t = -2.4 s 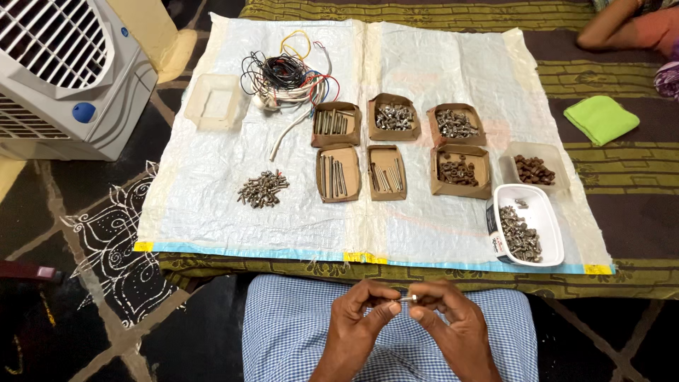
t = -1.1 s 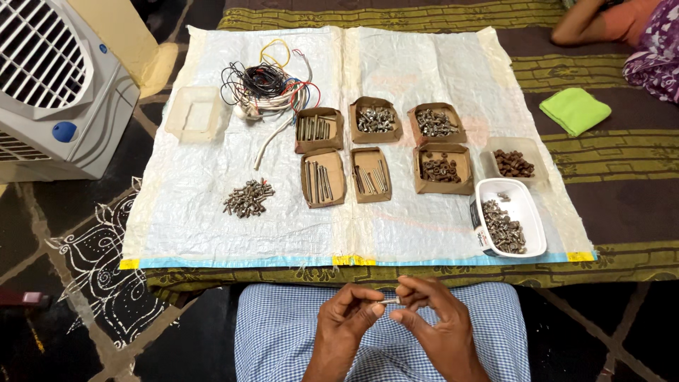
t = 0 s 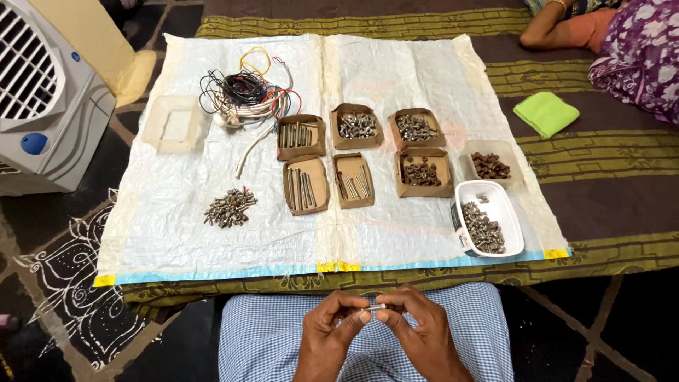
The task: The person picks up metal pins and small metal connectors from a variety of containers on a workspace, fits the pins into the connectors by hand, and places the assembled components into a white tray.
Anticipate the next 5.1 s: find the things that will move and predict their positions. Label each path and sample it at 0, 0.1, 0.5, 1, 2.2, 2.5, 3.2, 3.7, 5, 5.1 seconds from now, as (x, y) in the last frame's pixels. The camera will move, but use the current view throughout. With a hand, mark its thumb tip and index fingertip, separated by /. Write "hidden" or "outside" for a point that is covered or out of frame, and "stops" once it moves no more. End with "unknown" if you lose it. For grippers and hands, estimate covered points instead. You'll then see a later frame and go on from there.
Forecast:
small metal bolt with nut: (376, 308) (374, 307) (374, 305) (375, 306) (376, 310) (378, 309) (398, 297) hidden hidden hidden
left hand: (368, 314)/(367, 309) (367, 314)/(365, 307) (364, 314)/(363, 308) (366, 314)/(365, 308) (369, 318)/(366, 312) (371, 316)/(368, 309) (390, 302)/(388, 296) (418, 272)/(417, 271) (216, 220)/(213, 208) (216, 223)/(212, 212)
right hand: (376, 316)/(379, 299) (375, 320)/(381, 291) (378, 310)/(381, 301) (382, 311)/(383, 303) (382, 317)/(382, 304) (380, 323)/(384, 292) (399, 306)/(400, 293) (467, 253)/(463, 249) unknown

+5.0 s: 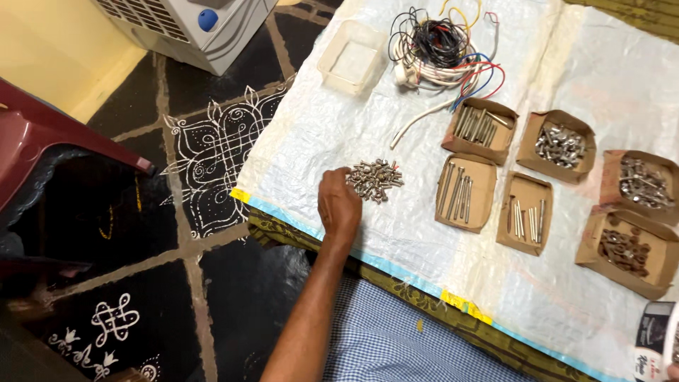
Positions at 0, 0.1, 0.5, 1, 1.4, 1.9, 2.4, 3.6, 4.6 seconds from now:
small metal bolt with nut: hidden hidden hidden (407, 237) (495, 375) outside outside (658, 262) hidden
left hand: (348, 187)/(351, 173) (346, 187)/(346, 174) (391, 206)/(381, 198) (410, 242)/(406, 234) outside/(499, 373) outside/(491, 378) outside/(486, 372) (382, 285)/(383, 277) (384, 266)/(383, 259)

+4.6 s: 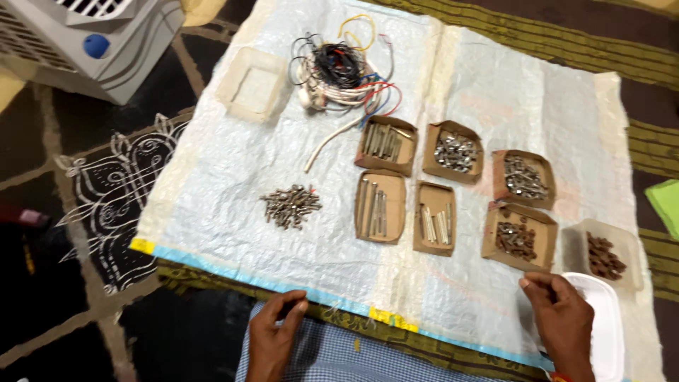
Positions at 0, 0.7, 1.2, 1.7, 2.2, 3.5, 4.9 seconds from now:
small metal bolt with nut: hidden hidden hidden (326, 251) (372, 363) outside hidden
left hand: (301, 303)/(300, 294) (280, 246)/(263, 229) (282, 236)/(272, 219) (293, 254)/(285, 241) (363, 371)/(367, 362) outside (291, 350)/(291, 337)
right hand: (524, 284)/(527, 279) (355, 255)/(358, 248) (301, 223)/(303, 218) (331, 256)/(333, 253) (383, 364)/(379, 357) outside (589, 364)/(593, 361)

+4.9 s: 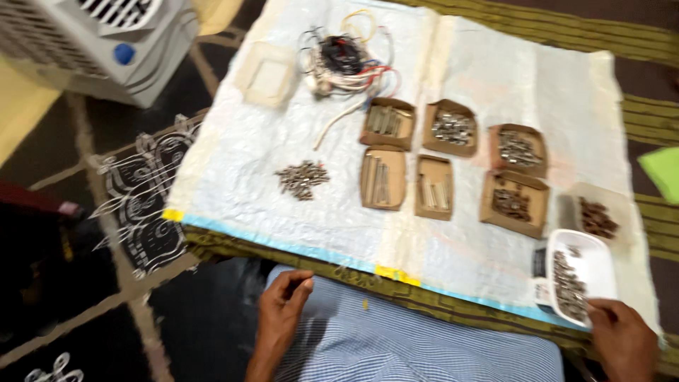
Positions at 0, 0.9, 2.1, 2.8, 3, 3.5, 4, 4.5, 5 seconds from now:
small metal bolt with nut: hidden hidden (422, 321) (419, 332) (421, 333) (419, 340) stops
left hand: (310, 283)/(310, 275) (312, 198)/(315, 195) (418, 324)/(418, 317) (417, 338)/(414, 330) (417, 340)/(413, 334) (413, 346)/(411, 339) stops
right hand: (588, 306)/(592, 303) (517, 280)/(521, 279) (428, 327)/(425, 313) (428, 338)/(424, 326) (427, 343)/(428, 322) (424, 352)/(427, 326) (421, 351)/(423, 328) (425, 357)/(425, 337) (422, 351)/(427, 327)

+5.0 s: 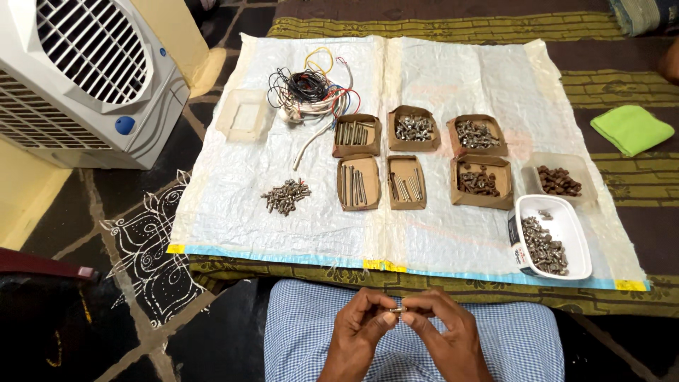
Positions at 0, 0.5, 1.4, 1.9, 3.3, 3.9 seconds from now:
small metal bolt with nut: (398, 310) (401, 311) (399, 313) (407, 312) (435, 314) (584, 256)
left hand: (392, 314)/(391, 309) (395, 316)/(394, 313) (394, 316)/(392, 312) (398, 314)/(399, 310) (423, 323)/(422, 319) (326, 293)/(326, 291)
right hand: (403, 318)/(406, 298) (405, 321)/(407, 302) (404, 322)/(403, 305) (412, 320)/(411, 304) (442, 323)/(440, 312) (581, 250)/(589, 247)

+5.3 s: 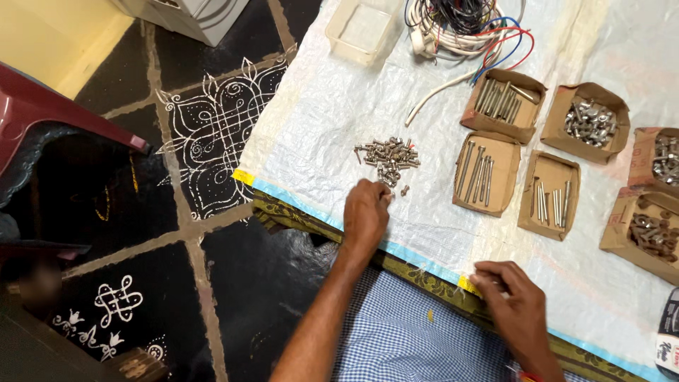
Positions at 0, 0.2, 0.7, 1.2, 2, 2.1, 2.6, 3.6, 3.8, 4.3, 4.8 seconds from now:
small metal bolt with nut: hidden hidden (489, 328) outside outside outside outside outside outside hidden hidden
left hand: (387, 196)/(388, 194) (413, 229)/(416, 226) (480, 333)/(484, 324) outside outside outside outside (494, 372)/(482, 376) (451, 335)/(446, 339) (389, 296)/(384, 296) (385, 252)/(380, 250)
right hand: (477, 278)/(477, 269) (456, 269)/(460, 252) (491, 335)/(487, 322) outside outside outside outside outside outside outside outside

